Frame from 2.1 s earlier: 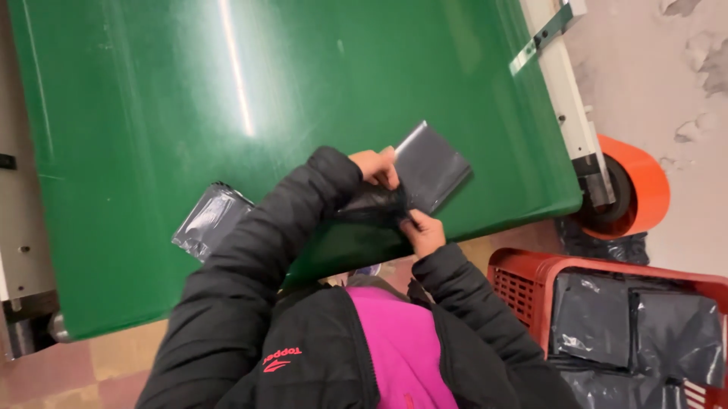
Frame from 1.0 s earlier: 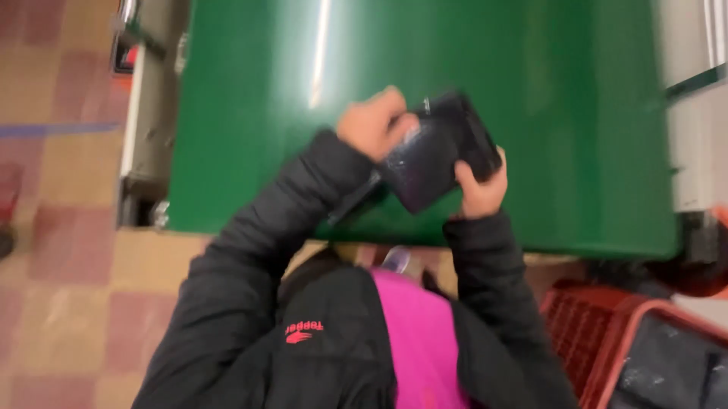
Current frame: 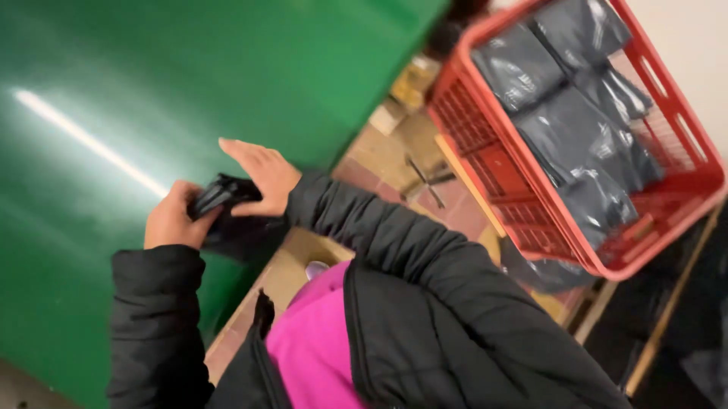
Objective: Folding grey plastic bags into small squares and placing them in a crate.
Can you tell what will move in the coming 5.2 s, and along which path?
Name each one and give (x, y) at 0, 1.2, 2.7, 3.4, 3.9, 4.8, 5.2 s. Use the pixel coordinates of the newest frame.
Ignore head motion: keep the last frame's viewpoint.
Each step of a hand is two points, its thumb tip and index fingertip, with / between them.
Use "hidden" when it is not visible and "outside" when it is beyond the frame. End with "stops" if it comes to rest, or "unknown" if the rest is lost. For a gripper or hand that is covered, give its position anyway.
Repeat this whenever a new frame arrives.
grey plastic bag: (231, 216) (589, 121) hidden hidden hidden hidden hidden
grey plastic bag: (235, 214) (575, 123) (568, 134) stops
grey plastic bag: hidden hidden (84, 268) (100, 259) (102, 241) (131, 284) (126, 292)
left hand: (218, 205)/(198, 194) (594, 146)/(621, 104) (201, 356)/(161, 354) outside/(14, 282) (21, 268)/(7, 282) (64, 349)/(84, 318) (149, 342)/(143, 346)
right hand: (241, 201)/(231, 141) (576, 157)/(590, 147) (260, 278)/(220, 273) (78, 170)/(76, 162) (95, 168)/(72, 148) (181, 260)/(170, 266) (178, 293)/(146, 293)

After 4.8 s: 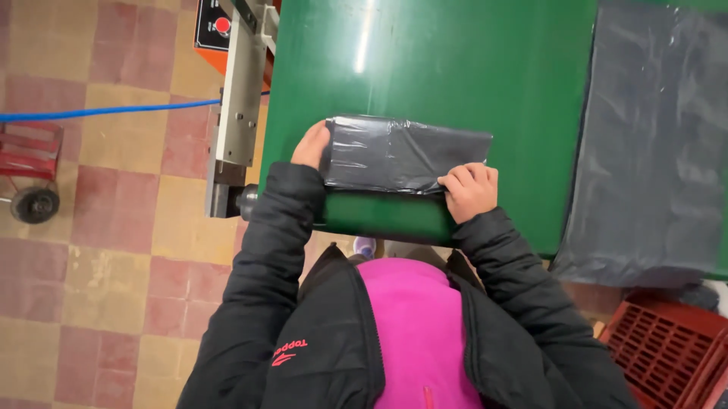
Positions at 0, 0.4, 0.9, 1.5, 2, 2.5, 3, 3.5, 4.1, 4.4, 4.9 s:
grey plastic bag: (407, 156) (411, 161) (448, 174) (440, 161) stops
grey plastic bag: (651, 142) (651, 142) (651, 142) (644, 180) (683, 182) (614, 130) (641, 135) (668, 162) (685, 175) (692, 174) (673, 190)
left hand: (319, 126)/(338, 122) (354, 189)/(351, 188) (415, 148)/(405, 147) (514, 233)/(539, 197) (628, 268)/(654, 265) (593, 61)/(583, 63) (647, 138)/(657, 117) (539, 100)/(564, 124) (585, 201)/(609, 185) (589, 203)/(589, 199) (648, 168)/(616, 158)
right hand: (447, 185)/(442, 181) (425, 201)/(420, 179) (456, 199)/(450, 191) (581, 273)/(552, 252) (640, 300)/(656, 291) (713, 119)/(725, 117) (694, 94)/(718, 72) outside (696, 215)/(699, 207) (634, 223)/(640, 203) (657, 219)/(646, 205)

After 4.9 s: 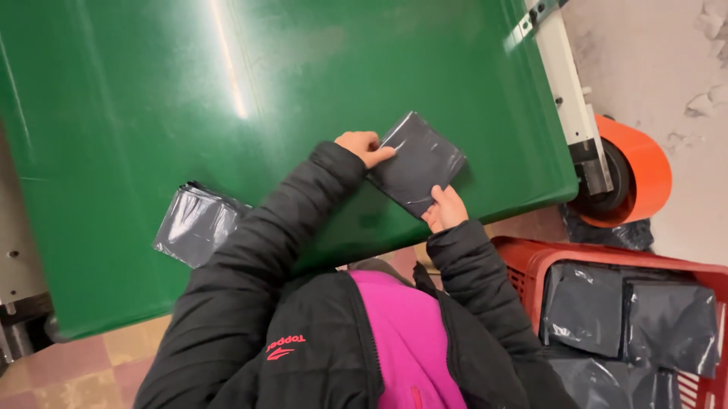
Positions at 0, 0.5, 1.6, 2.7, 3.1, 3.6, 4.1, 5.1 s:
grey plastic bag: (199, 224) (199, 224) (310, 311) outside hidden hidden hidden hidden
grey plastic bag: (416, 162) (309, 215) (319, 366) outside outside outside hidden hidden
grey plastic bag: hidden hidden hidden hidden hidden hidden (82, 164) (132, 190)
left hand: (392, 149)/(376, 146) (301, 214)/(289, 203) (293, 296)/(306, 280) outside outside (304, 347)/(311, 328) (173, 330)/(134, 303) (76, 163)/(83, 164)
right hand: (435, 186)/(426, 176) (349, 208)/(360, 182) (321, 349)/(362, 315) outside outside (358, 352)/(363, 342) (240, 306)/(219, 276) (181, 119)/(184, 109)

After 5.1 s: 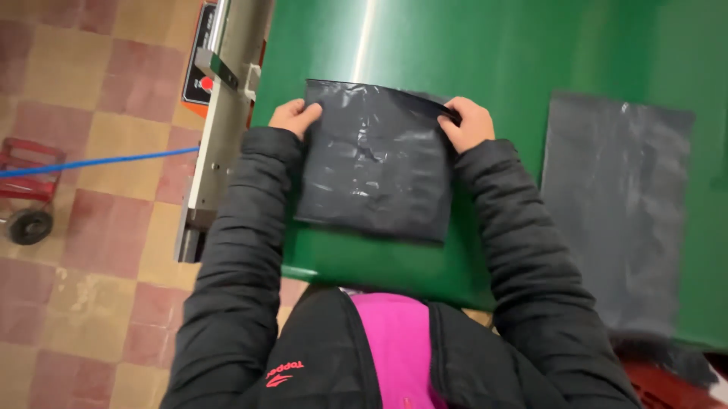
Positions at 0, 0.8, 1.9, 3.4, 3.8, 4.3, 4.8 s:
grey plastic bag: (375, 161) (379, 153) (381, 223) (401, 202) stops
grey plastic bag: (617, 216) (617, 216) (617, 216) (705, 291) (641, 222) (637, 215) (649, 242)
left hand: (318, 111)/(317, 113) (357, 142)/(368, 135) (368, 215)/(367, 222) (593, 333)/(607, 330) (568, 159)/(564, 151) (546, 153)/(530, 151) (518, 171)/(543, 187)
right hand: (439, 119)/(446, 112) (423, 118)/(425, 106) (371, 261)/(360, 247) (643, 371)/(652, 355) (685, 209)/(696, 202) (645, 178)/(665, 159) (686, 233)/(694, 228)

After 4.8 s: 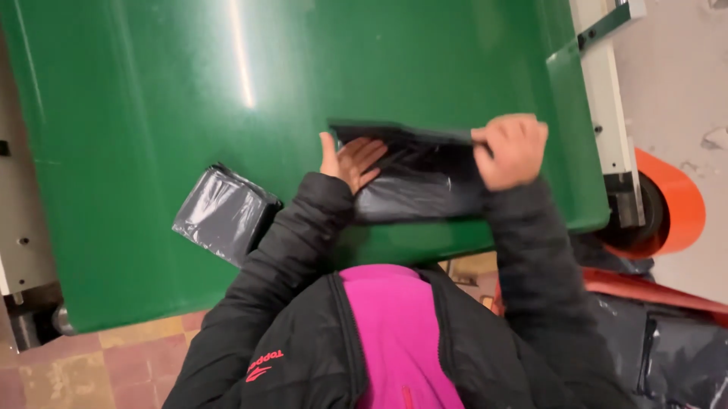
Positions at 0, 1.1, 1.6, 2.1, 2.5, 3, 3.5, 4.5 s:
grey plastic bag: (225, 212) (225, 212) (225, 212) (225, 212) (238, 214) (254, 238) outside hidden
grey plastic bag: (415, 170) (442, 205) (466, 198) (300, 213) (250, 202) (263, 233) outside outside
left hand: (326, 131)/(368, 135) (428, 201)/(424, 211) (448, 182)/(432, 170) (247, 226)/(232, 213) (212, 198)/(187, 188) (249, 218)/(237, 204) outside outside
right hand: (476, 141)/(476, 134) (436, 244)/(429, 233) (469, 228)/(471, 234) (310, 232)/(318, 206) (253, 219)/(271, 197) (262, 254)/(292, 211) outside outside

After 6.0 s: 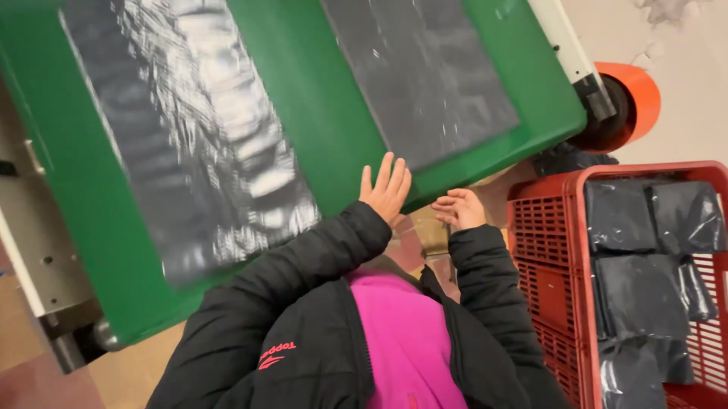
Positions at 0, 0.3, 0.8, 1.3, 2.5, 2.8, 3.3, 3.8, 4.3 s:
grey plastic bag: (421, 68) (443, 87) (432, 79) (415, 75) (437, 102) (454, 119) (456, 123) (449, 119) (434, 138)
left hand: (400, 208)/(404, 170) (444, 196)/(448, 189) (359, 54)/(363, 55) (341, 50)/(330, 54) (384, 150)/(383, 146) (421, 156)/(406, 159) (425, 114)/(409, 116) (390, 126)/(380, 117) (221, 302)/(214, 308)
right hand: (452, 201)/(452, 191) (484, 200)/(483, 186) (489, 60)/(494, 40) (440, 36)/(445, 6) (431, 145)/(427, 129) (417, 182)/(409, 163) (472, 140)/(470, 138) (410, 136)/(408, 104) (360, 242)/(361, 241)

